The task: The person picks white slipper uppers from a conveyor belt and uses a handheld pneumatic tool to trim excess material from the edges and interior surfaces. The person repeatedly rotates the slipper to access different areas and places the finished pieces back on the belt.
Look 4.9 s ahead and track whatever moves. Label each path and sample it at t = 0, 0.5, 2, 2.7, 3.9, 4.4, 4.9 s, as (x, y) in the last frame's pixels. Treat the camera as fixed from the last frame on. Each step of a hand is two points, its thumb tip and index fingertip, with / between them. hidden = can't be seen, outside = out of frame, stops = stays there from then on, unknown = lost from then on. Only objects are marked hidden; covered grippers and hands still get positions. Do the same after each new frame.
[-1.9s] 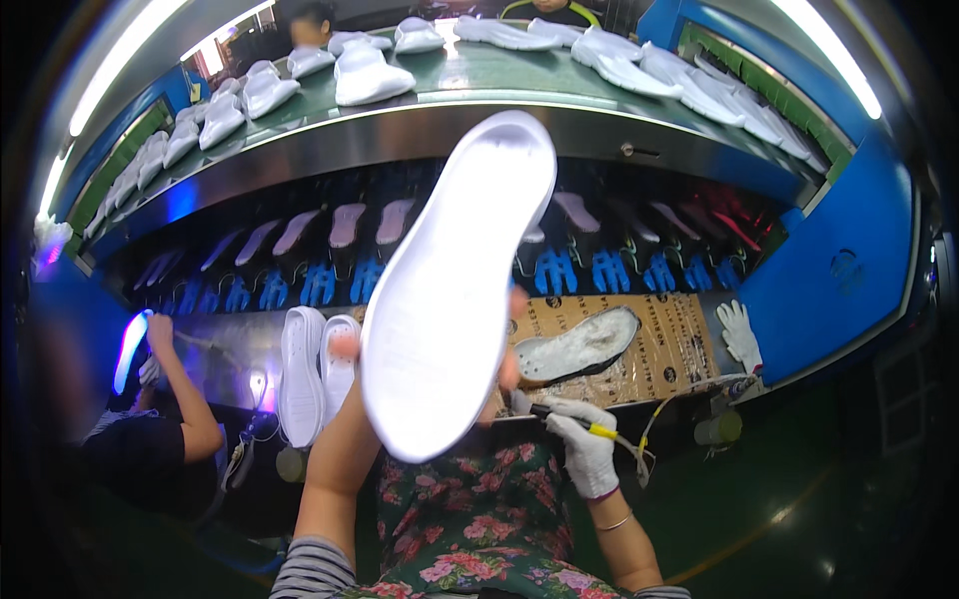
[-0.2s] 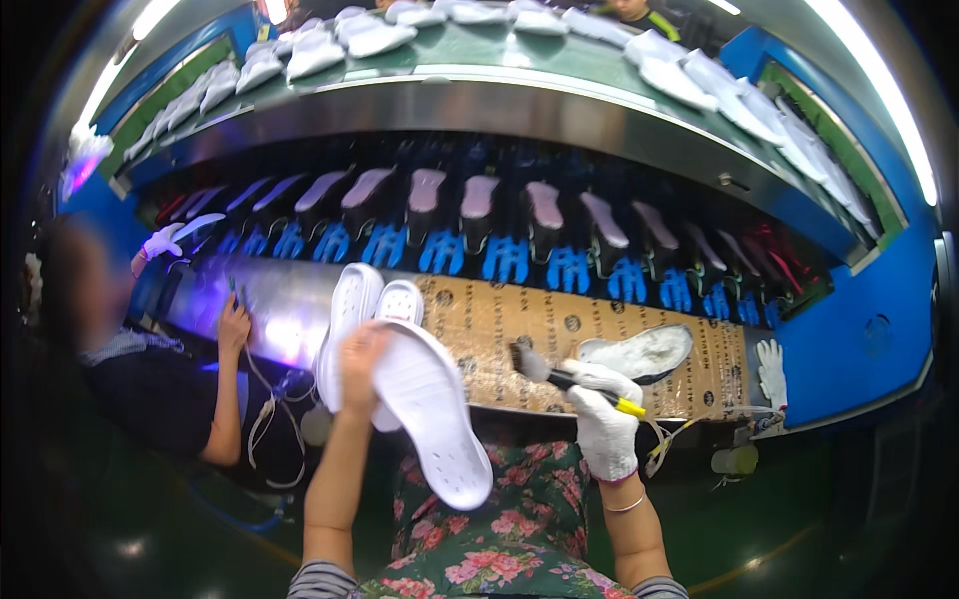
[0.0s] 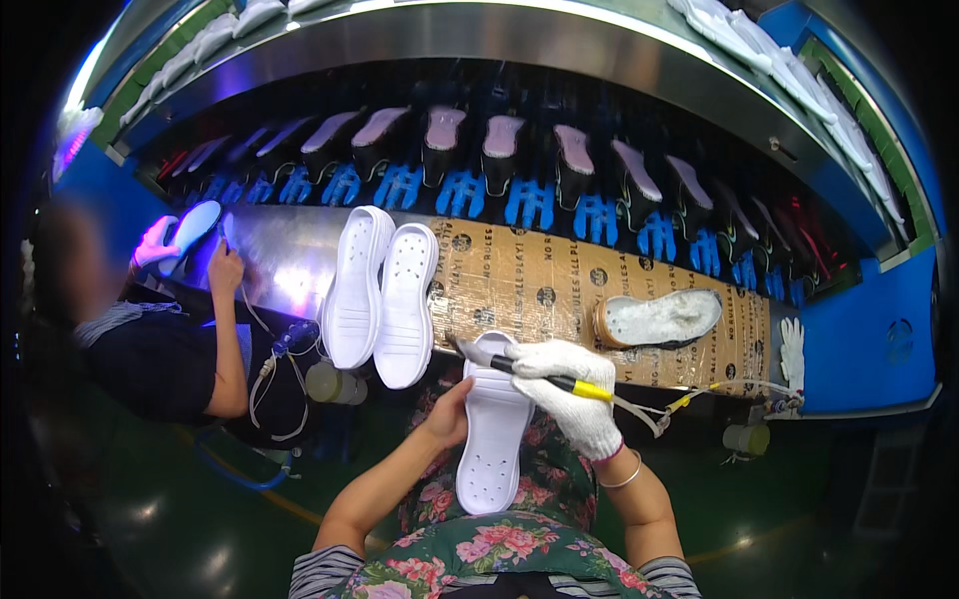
yellow-handled brush tool with hose: (539, 374) (541, 374) (501, 410) (509, 430) (561, 355) (511, 392) (533, 373)
white slipper sole: (494, 427) (490, 378) (448, 300) (486, 300) (501, 363) (509, 363) (491, 357)
left hand: (460, 372)/(497, 374) (425, 358)/(510, 339) (382, 302)/(485, 286) (411, 258)/(518, 282) (449, 379)/(523, 357) (467, 382)/(515, 367) (434, 367)/(497, 347)
right hand: (517, 386)/(518, 373) (515, 368)/(506, 344) (496, 416)/(487, 405) (493, 439)/(480, 428) (544, 359)/(545, 339) (504, 396)/(489, 374) (514, 386)/(506, 365)

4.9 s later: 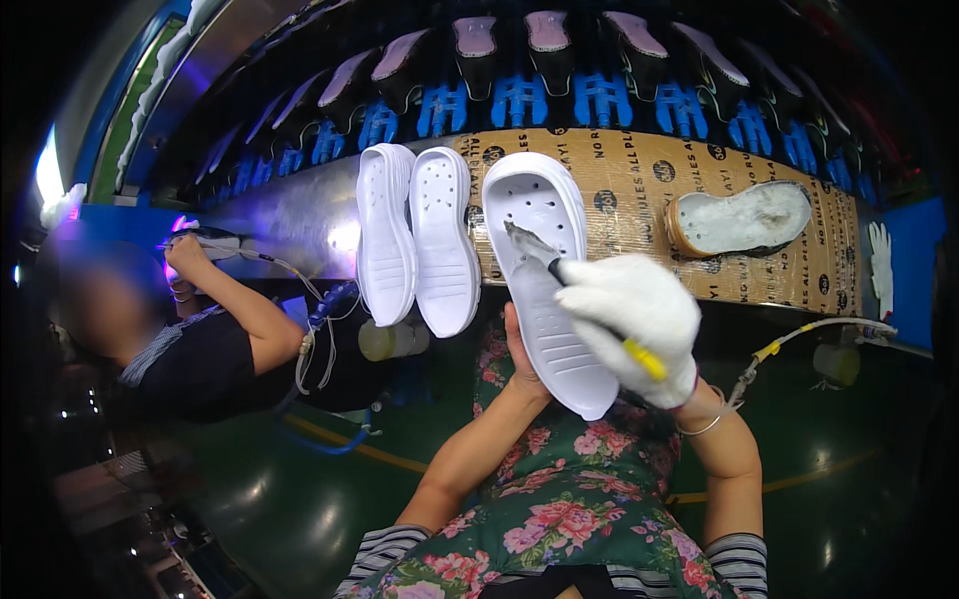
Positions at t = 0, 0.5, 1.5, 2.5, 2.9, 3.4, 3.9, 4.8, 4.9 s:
yellow-handled brush tool with hose: (592, 307) (570, 353) (588, 372) (581, 385) (629, 320) (733, 334) (731, 301) (692, 295) (692, 287)
white slipper sole: (550, 285) (498, 240) (544, 222) (590, 201) (579, 226) (590, 223) hidden hidden hidden
left hand: (488, 305)/(557, 270) (453, 278)/(544, 231) (453, 240)/(584, 219) (468, 205)/(610, 208) (504, 219)/(589, 206) (480, 292)/(612, 202) unknown
right hand: (571, 325)/(555, 302) (557, 359)/(548, 339) (573, 387)/(563, 380) (568, 389)/(567, 381) (606, 336)/(604, 319) (723, 350)/(732, 331) (723, 300)/(724, 285) (683, 291)/(683, 276) (684, 284)/(682, 268)

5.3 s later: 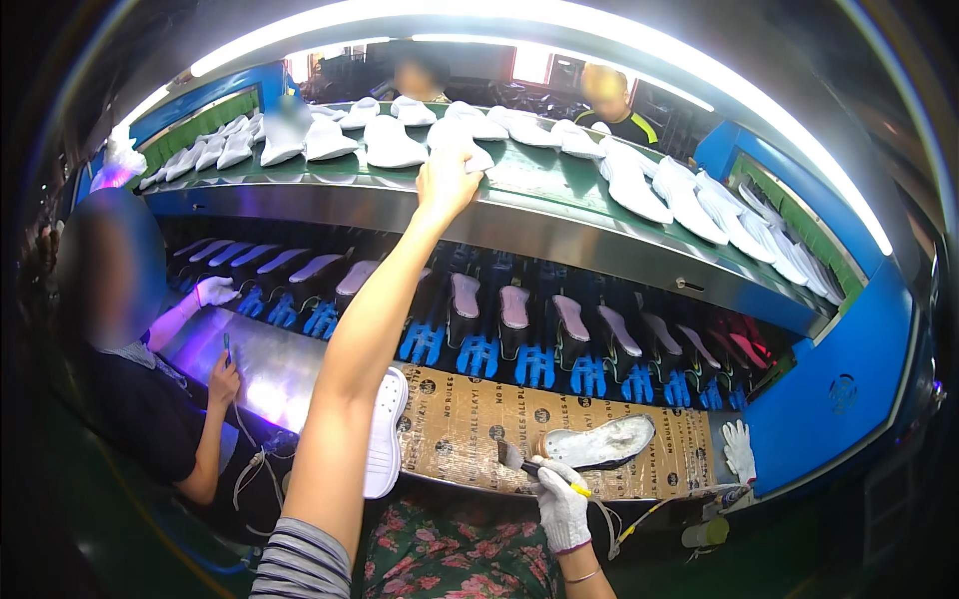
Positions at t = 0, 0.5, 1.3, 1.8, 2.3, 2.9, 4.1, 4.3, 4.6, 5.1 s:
yellow-handled brush tool with hose: (542, 472) (579, 457) (470, 471) (468, 474) (438, 521) (433, 540) (441, 527) (457, 513) (517, 482) (496, 481)
white slipper sole: (457, 145) (372, 434) (443, 501) (439, 502) (411, 477) (393, 450) (470, 457) (474, 458) (451, 411) (450, 491)
left hand: (477, 175)/(467, 156) (325, 354)/(325, 339) (389, 480)/(464, 474) (392, 482)/(445, 472) (363, 462)/(437, 460) (334, 444)/(420, 441) (455, 438)/(470, 452) (474, 430)/(474, 448) (434, 398)/(466, 394) (410, 490)/(464, 487)
right hand: (544, 473)/(545, 460) (581, 463)/(586, 450) (463, 481)/(456, 464) (455, 495)/(446, 476) (434, 529)/(424, 515) (429, 544)/(416, 532) (438, 542)/(428, 532) (452, 525)/(445, 517) (514, 489)/(515, 480) (487, 488)/(489, 473)

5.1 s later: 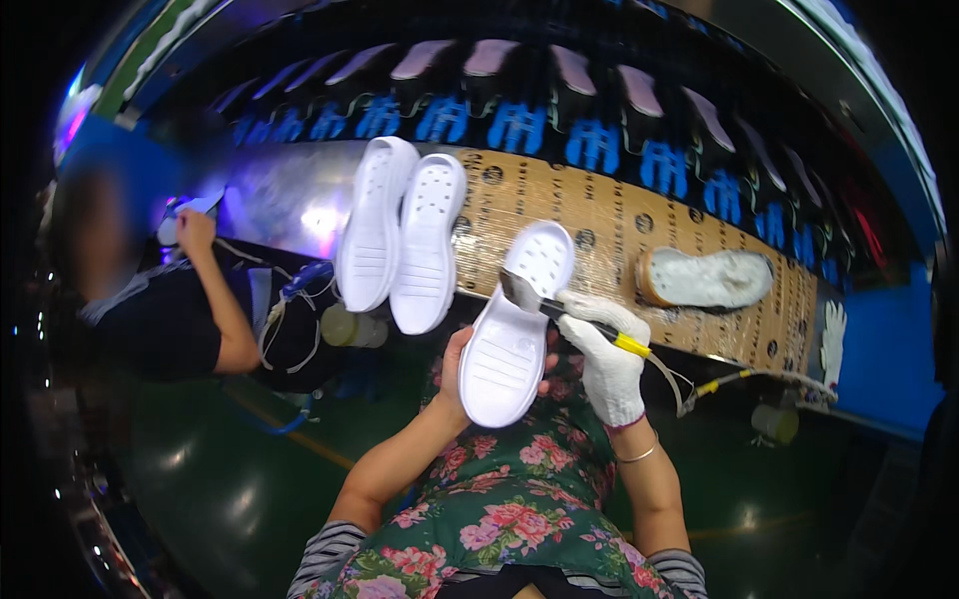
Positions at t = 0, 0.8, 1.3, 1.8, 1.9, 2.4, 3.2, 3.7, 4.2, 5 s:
yellow-handled brush tool with hose: (577, 317) (546, 328) (517, 349) (534, 370) (522, 372) (543, 385) (532, 394) (539, 396) (630, 269) (655, 348)
white slipper sole: (514, 325) (504, 319) (488, 273) (466, 246) (469, 238) (502, 236) (598, 282) (573, 242) (539, 290) hidden
left hand: (463, 322)/(534, 315) (466, 333)/(523, 312) (431, 293)/(513, 262) (410, 269)/(515, 241) (413, 271)/(519, 244) (422, 249)/(538, 241) (473, 274)/(587, 270) (449, 249)/(572, 245) (480, 282)/(559, 285) outside/(778, 1)
right hand: (564, 326)/(567, 304) (531, 347)/(522, 319) (509, 359)/(501, 341) (517, 376)/(514, 361) (510, 383)/(501, 373) (517, 392)/(511, 380) (519, 425)/(503, 414) (522, 402)/(518, 393) (615, 282)/(616, 269) (644, 354)/(648, 337)

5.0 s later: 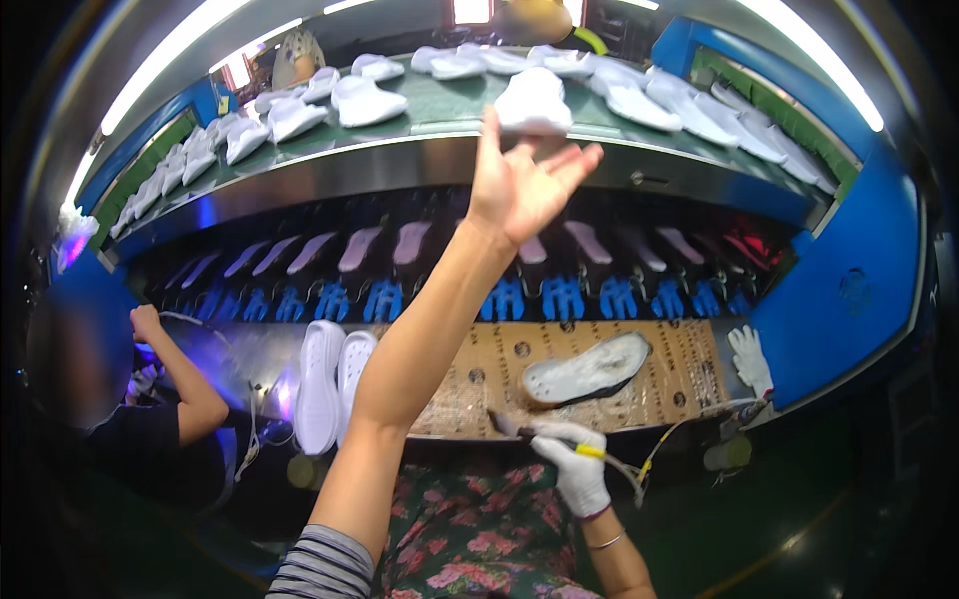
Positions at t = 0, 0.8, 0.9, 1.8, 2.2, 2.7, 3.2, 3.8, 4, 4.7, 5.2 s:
yellow-handled brush tool with hose: (547, 437) (541, 448) (534, 448) (464, 446) (448, 445) (420, 446) (431, 458) (422, 499) (417, 485) (432, 502) (439, 501)
white slipper sole: (367, 102) (367, 102) (363, 99) (445, 495) (437, 469) (436, 454) (405, 450) (372, 418) (367, 412) (385, 387) (446, 406)
left hand: (499, 113)/(555, 131) (453, 110)/(425, 81) (414, 117)/(396, 101) (427, 428)/(449, 431) (389, 451)/(454, 443) (391, 446)/(451, 428) (353, 447)/(400, 414) (333, 425)/(410, 425) (327, 419)/(406, 419) (329, 372)/(414, 372) (408, 376)/(455, 390)
right hand: (539, 445)/(538, 431) (526, 452)/(525, 440) (523, 451)/(522, 440) (453, 461)/(452, 446) (440, 457)/(434, 446) (421, 459)/(401, 440) (423, 473)/(409, 456) (417, 508)/(399, 497) (416, 491)/(404, 487) (429, 511)/(409, 499) (436, 512)/(420, 503)

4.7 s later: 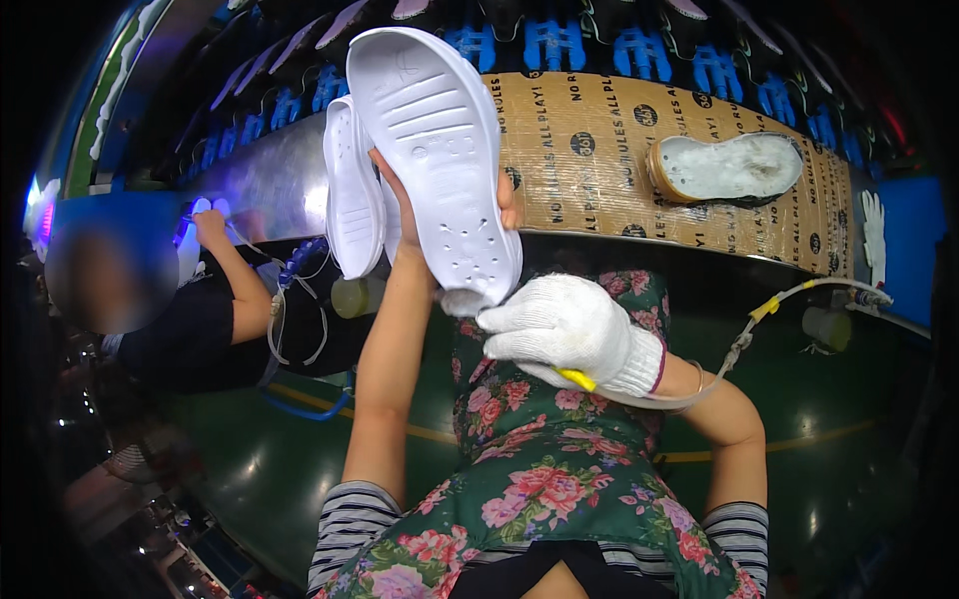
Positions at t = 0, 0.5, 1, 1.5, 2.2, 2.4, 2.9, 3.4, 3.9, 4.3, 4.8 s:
yellow-handled brush tool with hose: (524, 344) (535, 342) (615, 228) (593, 249) (537, 283) (570, 247) (519, 313) (548, 304) (550, 361) (543, 372) (548, 325)
white slipper sole: (442, 168) (549, 190) (458, 130) (525, 257) (542, 235) (525, 245) (484, 201) (463, 187) (493, 166) (579, 177) (588, 162)
left hand: (354, 163)/(489, 138) (479, 146)/(547, 162) (444, 127)/(478, 99) (452, 282)/(542, 246) (497, 277)/(562, 240) (470, 277)/(541, 232) (417, 243)/(523, 191) (395, 220)/(508, 164) (379, 204)/(540, 177) (397, 185)/(574, 193) (415, 174)/(571, 165)
right hand: (518, 355)/(492, 346) (528, 354)/(509, 352) (605, 233)/(602, 211) (573, 255)/(573, 223) (539, 304)/(505, 273) (556, 265)/(544, 239) (514, 326)/(493, 308) (536, 323)/(522, 308) (531, 380)/(518, 373) (538, 382)/(511, 373) (537, 342)/(521, 335)

